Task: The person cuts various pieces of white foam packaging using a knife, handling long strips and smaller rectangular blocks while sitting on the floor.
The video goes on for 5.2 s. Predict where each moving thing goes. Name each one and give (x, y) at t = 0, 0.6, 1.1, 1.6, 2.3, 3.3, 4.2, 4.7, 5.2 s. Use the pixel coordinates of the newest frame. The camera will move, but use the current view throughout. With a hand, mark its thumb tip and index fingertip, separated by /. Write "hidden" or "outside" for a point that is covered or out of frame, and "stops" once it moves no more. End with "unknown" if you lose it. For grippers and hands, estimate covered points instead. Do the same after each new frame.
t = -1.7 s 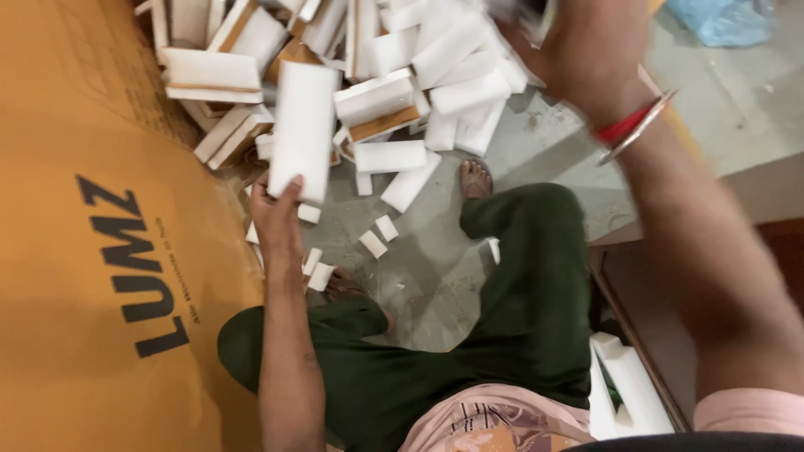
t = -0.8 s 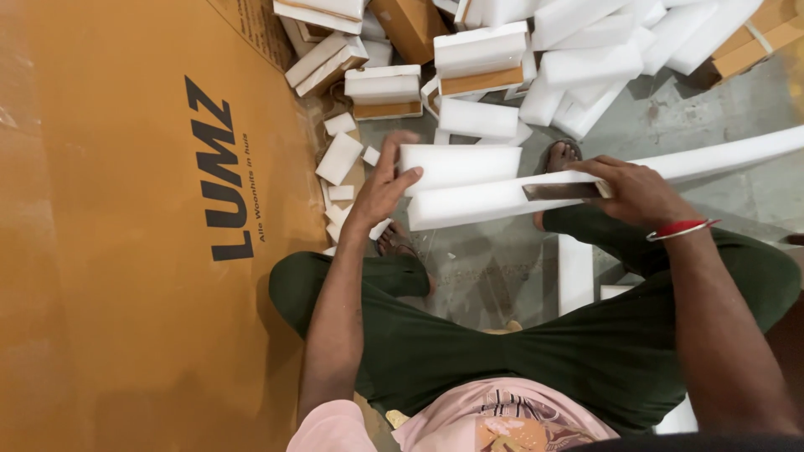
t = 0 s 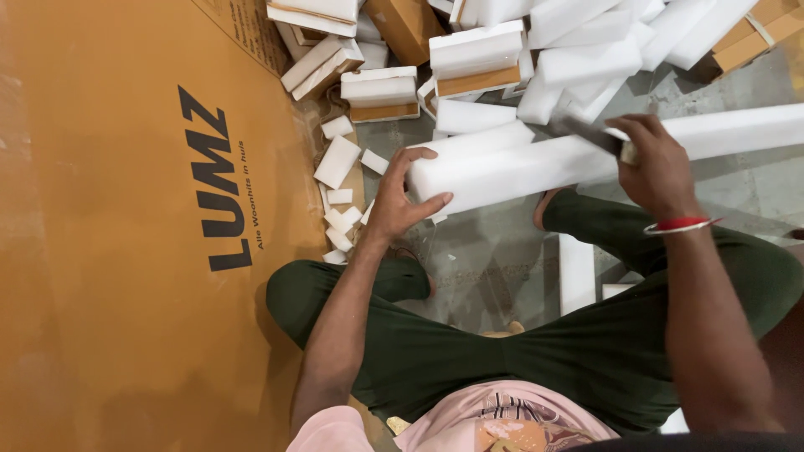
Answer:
knife with pale handle: (603, 139) (534, 152) (580, 122) (578, 127) (530, 173) (529, 173) (530, 165) (538, 242) (522, 237)
long white foam strip: (616, 151) (632, 174) (646, 167) (641, 156) (628, 157) (623, 158) (620, 161) (657, 145) (670, 154)
white rectangular foam block: (471, 143) (484, 170) (509, 124) (522, 180) (495, 184) (493, 185) (488, 178) (498, 177) (507, 199)
left hand: (450, 199)/(435, 159) (451, 224)/(448, 177) (458, 204)/(427, 144) (442, 174)/(455, 161) (475, 213)/(459, 153) (472, 213)/(460, 155) (458, 190)/(450, 157) (460, 191)/(452, 158) (472, 224)/(470, 177)
right hand: (617, 150)/(611, 126) (544, 185)/(534, 143) (573, 128)/(575, 105) (581, 164)/(565, 154) (528, 213)/(532, 150) (527, 211)/(525, 152) (523, 212)/(535, 139) (575, 202)/(551, 210) (554, 202)/(537, 200)

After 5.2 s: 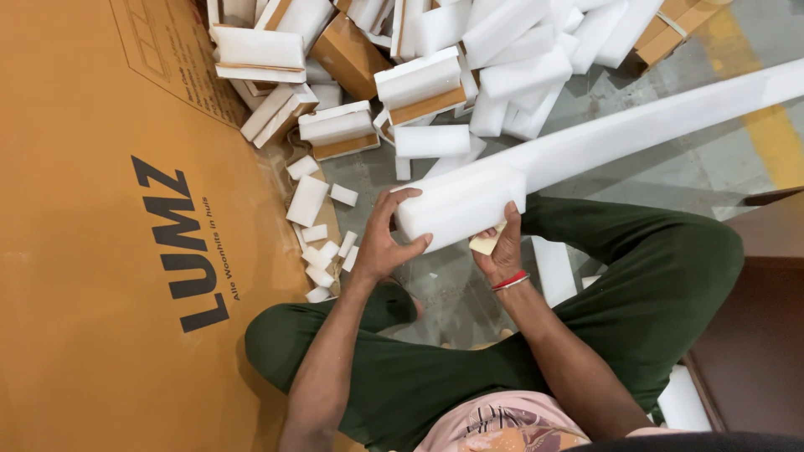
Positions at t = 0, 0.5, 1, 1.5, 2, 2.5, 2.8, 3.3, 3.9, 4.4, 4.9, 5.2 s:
knife with pale handle: (487, 240) (484, 240) (470, 246) (510, 238) (467, 208) (461, 211) (462, 215) (461, 211) (459, 215) (449, 199) (461, 228) (462, 229)
long white foam strip: (603, 141) (599, 149) (614, 147) (587, 147) (549, 153) (545, 151) (545, 145) (548, 147) (557, 151) (566, 150) stops
white rectangular foam block: (462, 207) (465, 212) (444, 223) (415, 220) (415, 227) (414, 225) (414, 225) (414, 226) (415, 230) stops
left hand: (429, 239)/(419, 193) (459, 222)/(433, 162) (476, 227)/(456, 205) (443, 234)/(433, 188) (440, 237)/(434, 197) (440, 236)/(433, 197) (439, 236)/(433, 198) (438, 234)/(436, 200) (439, 233)/(436, 199) (442, 239)/(439, 206) (443, 245)/(437, 207) (444, 245)/(436, 207)
right hand: (510, 202)/(496, 202) (502, 205)/(494, 206) (485, 213)/(478, 217) (497, 234)/(504, 226) (472, 233)/(476, 224) (472, 242)/(476, 227) (475, 253)/(482, 245) (474, 248)/(480, 240) (476, 248)/(480, 241) (469, 243)/(473, 234) (471, 251)/(473, 242) (472, 249)/(474, 245)

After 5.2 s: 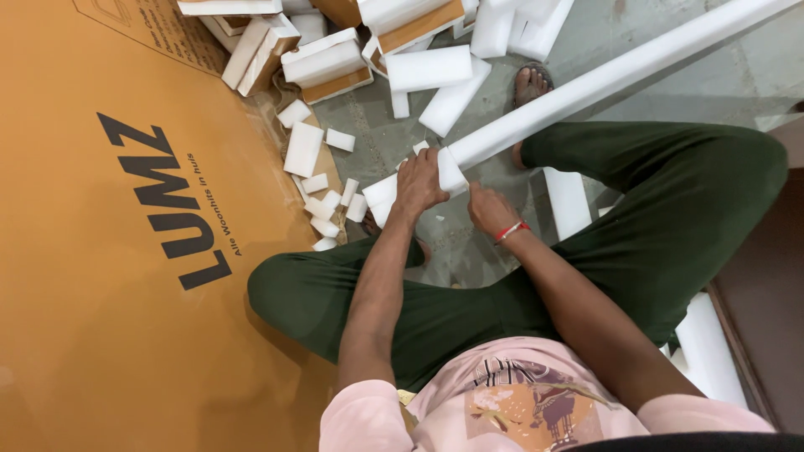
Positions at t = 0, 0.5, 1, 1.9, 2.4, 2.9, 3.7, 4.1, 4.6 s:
knife with pale handle: (465, 178) (477, 158) (490, 137) (488, 125) (505, 81) (515, 112) (566, 34) (530, 70) (510, 63)
long white foam strip: (584, 85) (620, 51) (620, 51) (620, 51) (620, 51) (620, 51) (626, 45) (569, 85) (555, 83)
white rectangular foam block: (416, 188) (414, 190) (421, 180) (413, 200) (433, 188) (477, 156) (504, 105) (489, 120) (468, 126)
white rectangular foam block: hidden hidden hidden (495, 182) outside stops
left hand: (445, 198)/(435, 156) (444, 200)/(433, 156) (441, 180)/(411, 134) (430, 194)/(426, 174) (448, 186)/(446, 158) (442, 146)/(433, 146) (455, 154)/(443, 126) (422, 179)/(411, 124) (426, 149)/(417, 119)
right hand: (476, 199)/(478, 195) (473, 201)/(476, 200) (492, 175)/(496, 168) (484, 167)/(502, 137) (475, 123)/(492, 82) (502, 149)/(514, 115) (559, 85)/(558, 79) (534, 101)/(529, 95) (517, 103)/(511, 95)

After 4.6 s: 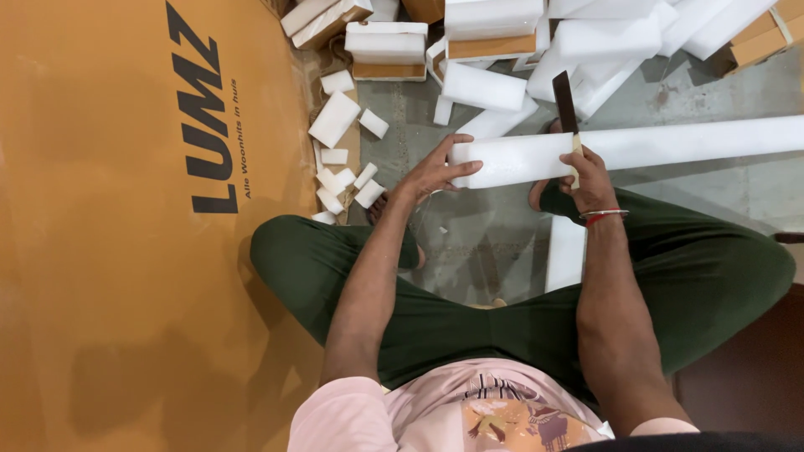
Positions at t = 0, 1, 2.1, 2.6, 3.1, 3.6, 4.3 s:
left hand: (478, 166)/(469, 138) (462, 163)/(473, 139) (468, 160)/(471, 141) (479, 163)/(470, 142) (481, 164)/(470, 141) stops
right hand: (563, 156)/(558, 148) (550, 155)/(556, 149) (546, 155)/(551, 152) stops

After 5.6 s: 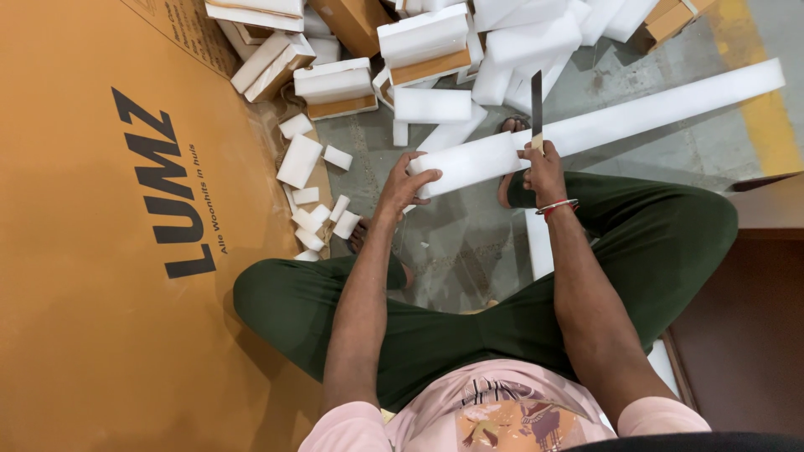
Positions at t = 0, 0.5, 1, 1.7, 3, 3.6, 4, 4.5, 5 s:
knife with pale handle: (536, 118) (512, 203) (505, 201) (499, 201) (504, 219) (452, 195) stops
long white foam strip: (609, 124) (603, 123) (626, 127) (643, 101) (575, 118) (558, 125) stops
white rectangular foam block: (465, 166) (468, 161) (490, 171) (481, 175) (412, 199) (407, 218) (405, 217) stops
left hand: (438, 174)/(425, 155) (443, 171)/(430, 149) (459, 186)/(449, 153) (446, 204)/(435, 157) (440, 215)/(423, 168) (433, 230)/(416, 189) stops
right hand: (527, 151)/(527, 146) (541, 166)/(531, 177) (525, 164)/(514, 153) (517, 170)/(510, 171) (493, 206)/(505, 204) (462, 225)/(468, 215) (465, 233)/(466, 215) (471, 242)/(473, 231) (470, 242)/(471, 229)

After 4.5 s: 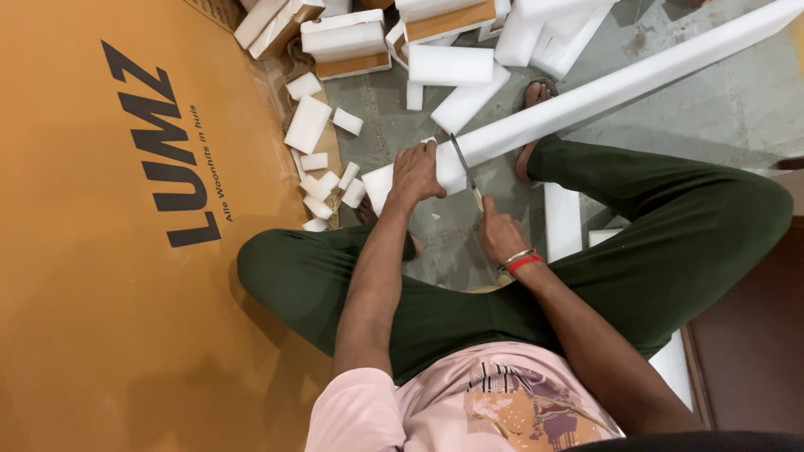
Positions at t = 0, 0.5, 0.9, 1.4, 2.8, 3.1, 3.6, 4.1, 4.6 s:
knife with pale handle: (467, 172) (466, 169) (457, 156) (462, 170) (460, 181) (464, 188) (455, 189) (515, 125) (504, 132)
long white foam strip: (590, 98) (590, 97) (592, 99) (590, 106) (609, 97) (630, 98) (620, 75) stops
white rectangular foam block: (415, 181) (414, 180) (414, 182) (415, 184) (412, 188) (413, 187) (400, 184) (434, 182) (438, 192)
left hand: (441, 199)/(432, 152) (440, 197)/(433, 152) (439, 197)/(432, 154) (439, 198)/(432, 157) (439, 205)/(429, 161) (439, 202)/(428, 160) (428, 190)/(404, 148) (450, 169)/(428, 128) (456, 179)/(454, 145)
right hand: (484, 216)/(487, 205) (483, 216)/(485, 202) (472, 197)/(476, 187) (482, 211)/(484, 206) (466, 200)/(468, 194) (473, 204)/(474, 199) (471, 215)/(475, 212) (496, 162)/(497, 159) (474, 167)/(482, 154)

